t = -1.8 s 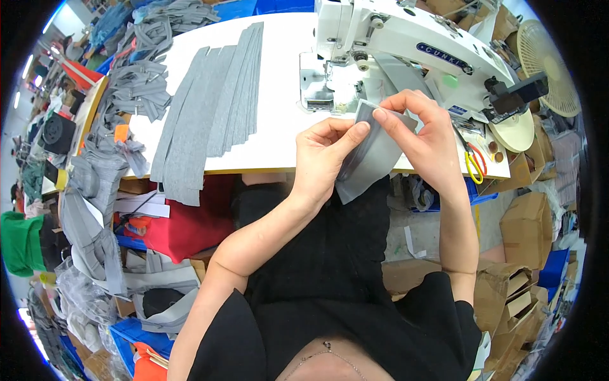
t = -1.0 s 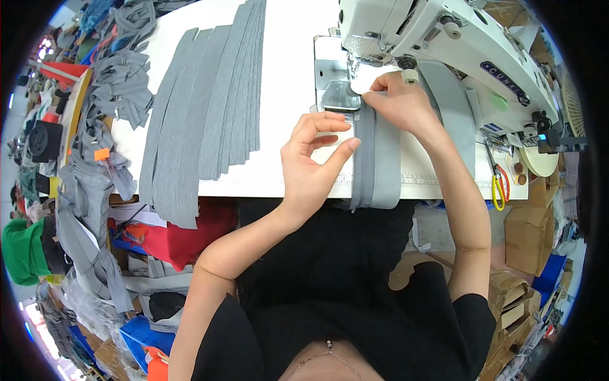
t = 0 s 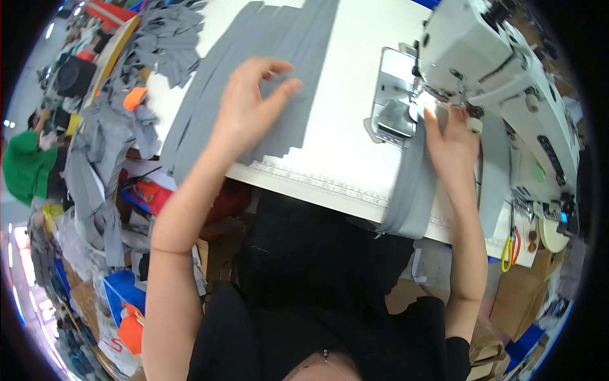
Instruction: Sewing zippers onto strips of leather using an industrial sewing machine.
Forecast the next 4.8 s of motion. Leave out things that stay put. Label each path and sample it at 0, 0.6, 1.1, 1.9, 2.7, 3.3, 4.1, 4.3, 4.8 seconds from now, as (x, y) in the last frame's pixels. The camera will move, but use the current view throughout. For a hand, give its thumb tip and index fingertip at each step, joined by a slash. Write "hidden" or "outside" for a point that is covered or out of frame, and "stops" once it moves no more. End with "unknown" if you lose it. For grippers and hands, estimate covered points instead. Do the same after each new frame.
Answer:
grey zipper sewn to a leather strip: (414, 195) (399, 204) stops
grey fabric binding strip: (281, 62) (281, 62) (262, 91) (262, 105) (338, 152) (379, 201) (408, 252) (408, 252) (402, 241)
left hand: (298, 87)/(290, 79) (283, 80)/(268, 70) (281, 80)/(269, 66) (282, 95)/(269, 94) (335, 146)/(311, 166) (387, 149)/(389, 153) (412, 188)/(414, 185) (416, 194)/(420, 186) (411, 176)/(408, 175)
right hand: (427, 111)/(445, 105) (416, 161)/(434, 131) (410, 178)/(429, 147) (376, 181)/(395, 151) (337, 200)/(333, 177) (386, 219)/(397, 204) (418, 204)/(428, 193) (416, 205)/(424, 194) (401, 201)/(404, 197)

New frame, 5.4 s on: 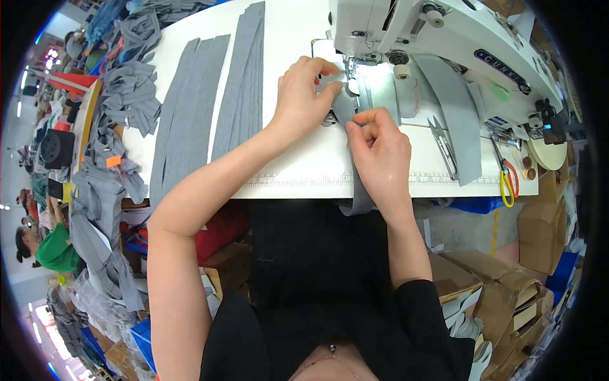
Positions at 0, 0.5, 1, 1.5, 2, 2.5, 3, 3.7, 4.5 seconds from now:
grey zipper sewn to a leather strip: (380, 97) (380, 97) (380, 97) (380, 97) (386, 160) (387, 163) (386, 165) (385, 166) (384, 160)
left hand: (336, 83)/(332, 78) (344, 115)/(347, 101) (343, 125)/(349, 106) (342, 122)/(346, 96) (342, 115)/(344, 93) (344, 86)/(335, 90) (343, 81)/(331, 88) (338, 83)/(330, 79) (332, 121)/(341, 101)
right hand: (352, 126)/(360, 124) (360, 120)/(372, 117) (362, 122)/(369, 120) (361, 111)/(373, 116) (359, 126)/(355, 103) (359, 127)/(355, 105) (357, 125)/(353, 104) (356, 124)/(351, 102) (381, 197)/(384, 182)

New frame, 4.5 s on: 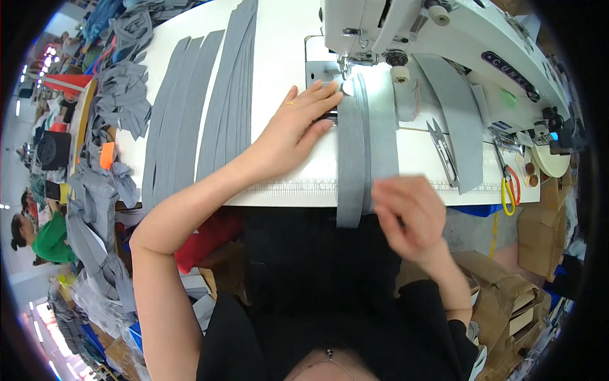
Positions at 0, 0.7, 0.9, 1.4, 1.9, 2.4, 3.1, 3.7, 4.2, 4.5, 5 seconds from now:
grey zipper sewn to a leather strip: (381, 167) (374, 164) (377, 170) (378, 170) (377, 195) (378, 215) (379, 213) (374, 200) (369, 194) (369, 190) (370, 186)
grey fabric binding strip: (351, 157) (315, 214) (324, 201) (340, 183) (344, 214) (343, 229) (345, 225) (293, 190) (335, 155) (337, 147) (350, 152)
left hand: (327, 122)/(337, 101) (301, 216)/(317, 206) (333, 236)/(337, 215) (350, 229)/(355, 226) (361, 258)/(358, 252) (364, 281)/(365, 262) (365, 281)/(367, 262) (319, 194)/(316, 154) (321, 126)/(327, 99) (328, 106)/(339, 93) (342, 110)/(356, 102)
right hand: (376, 205)/(379, 191) (348, 230)/(350, 226) (362, 240)/(360, 240) (359, 243)/(363, 245) (361, 275)/(368, 277) (368, 290)/(375, 293) (365, 300)/(364, 294) (361, 301)/(359, 298) (353, 300)/(351, 299) (350, 298)/(349, 296) (344, 298)/(341, 297)

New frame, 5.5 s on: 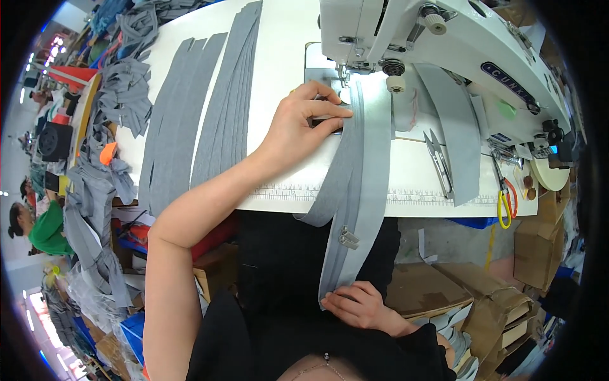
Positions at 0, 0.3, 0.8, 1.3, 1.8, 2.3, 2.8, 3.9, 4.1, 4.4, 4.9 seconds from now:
grey zipper sewn to a leather strip: (364, 195) (364, 183) (366, 166) (365, 145) (365, 140) (369, 128) (370, 126) (367, 147) (371, 147) (369, 152) (373, 138)
grey fabric binding strip: (343, 160) (340, 159) (340, 156) (333, 153) (331, 157) (339, 145) (346, 144) (346, 136) (349, 137) stops
left hand: (334, 121)/(351, 113) (332, 119)/(351, 109) (337, 121)/(350, 110) (332, 120)/(346, 108) (334, 124)/(346, 113) (334, 119)/(349, 106) (336, 129)/(353, 119) (336, 145)/(352, 139) (338, 146)/(355, 142) (339, 143)/(350, 138) (343, 131)/(356, 129)
right hand: (332, 305)/(327, 302) (330, 299)/(326, 295) (331, 288)/(324, 282) (334, 263)/(328, 256) (336, 260)/(330, 253) (341, 232)/(337, 223) (339, 221)/(339, 209) (374, 109)/(382, 110) (367, 84)/(378, 86) (376, 114)/(387, 104) (360, 220)/(349, 203)

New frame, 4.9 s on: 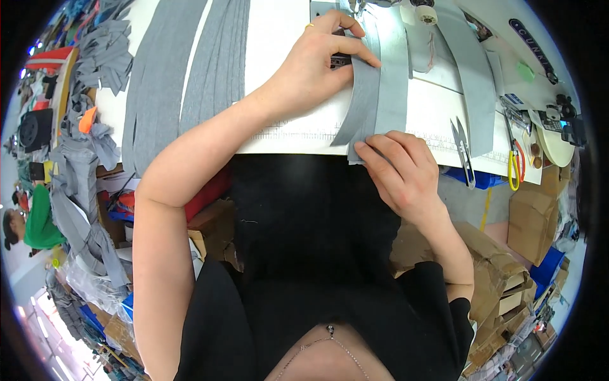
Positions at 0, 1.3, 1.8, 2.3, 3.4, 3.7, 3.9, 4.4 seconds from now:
grey zipper sewn to a leather strip: (388, 76) (390, 86) (394, 77) (386, 74) (386, 56) (387, 49) (386, 44) (385, 36)
grey fabric binding strip: (365, 76) (359, 50) (359, 81) (352, 76) (354, 67) (354, 63) (356, 56) (361, 47)
left hand: (353, 68)/(369, 65) (354, 50)/(359, 43) (337, 57)/(344, 36) (339, 56)/(340, 45) (340, 56)/(353, 44) (337, 55)/(354, 43) (341, 57)/(353, 45) (342, 58)/(352, 48)
right hand: (373, 165)/(363, 145) (385, 165)/(378, 149) (388, 166)/(384, 152) (373, 168)/(370, 156) (371, 137)/(365, 123) (373, 119)/(369, 103) (374, 107)/(369, 91) (374, 86)/(370, 70)

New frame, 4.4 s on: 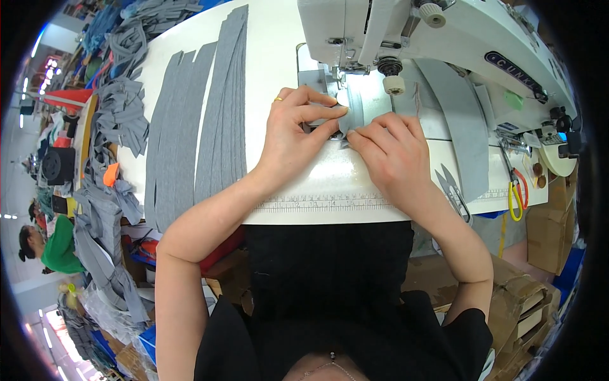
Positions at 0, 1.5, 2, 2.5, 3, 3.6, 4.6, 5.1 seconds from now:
grey zipper sewn to a leather strip: (369, 98) hidden hidden hidden hidden hidden (323, 2) (323, 2)
grey fabric binding strip: (349, 112) hidden hidden hidden hidden hidden (324, 25) (324, 25)
metal thread snips: (453, 193) (453, 193) (444, 168) (514, 168) (510, 162) stops
plain grey leather strip: (463, 122) (463, 122) (463, 122) (463, 122) (464, 120) (414, 168) (397, 163) (395, 156)
left hand: (332, 125)/(341, 115) (346, 121)/(333, 111) (343, 120)/(331, 109) (343, 118)/(330, 109) (346, 119)/(334, 105) (421, 140)/(422, 154) (162, 92)/(165, 88) (132, 107)/(133, 99)
right hand: (363, 151)/(357, 137) (376, 156)/(383, 143) (442, 170)/(446, 158) (518, 176)/(520, 174) (471, 165)/(474, 160) (425, 217)/(431, 216) (406, 123)/(409, 120) (406, 124)/(406, 123)

